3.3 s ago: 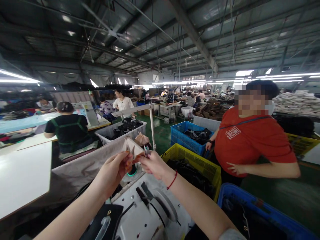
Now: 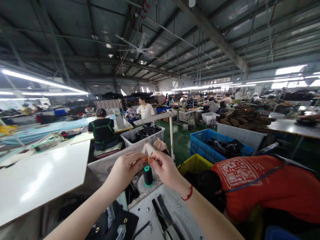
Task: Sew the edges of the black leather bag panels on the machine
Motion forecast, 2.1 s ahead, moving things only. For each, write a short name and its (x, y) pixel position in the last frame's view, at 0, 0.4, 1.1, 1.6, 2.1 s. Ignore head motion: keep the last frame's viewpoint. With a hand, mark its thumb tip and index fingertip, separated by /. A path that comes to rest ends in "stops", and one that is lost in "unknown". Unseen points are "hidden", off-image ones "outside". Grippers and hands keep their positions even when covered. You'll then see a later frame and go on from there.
pink-handled thread snips: (149, 157) (151, 158) (155, 160) (154, 164) (154, 160)
left hand: (145, 158)/(148, 161) (149, 163)/(151, 168) (145, 157)/(144, 161) (147, 158)/(147, 163) (144, 159)/(144, 162)
right hand: (151, 160)/(150, 164) (154, 161)/(153, 164) (157, 160)/(155, 166) (151, 164)/(150, 161) (153, 162)/(153, 166)

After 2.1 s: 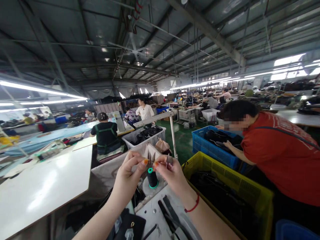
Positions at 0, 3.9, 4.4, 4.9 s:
pink-handled thread snips: (156, 161) outside stops

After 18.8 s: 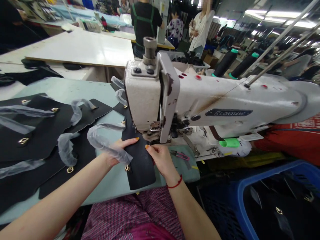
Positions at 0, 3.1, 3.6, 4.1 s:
black leather bag panel with plastic-wrapped handle: (138, 155) (137, 152) (144, 150) (144, 153)
left hand: (138, 142)/(141, 138) (139, 138)/(141, 135) (140, 148)/(137, 143) (140, 155)/(140, 149)

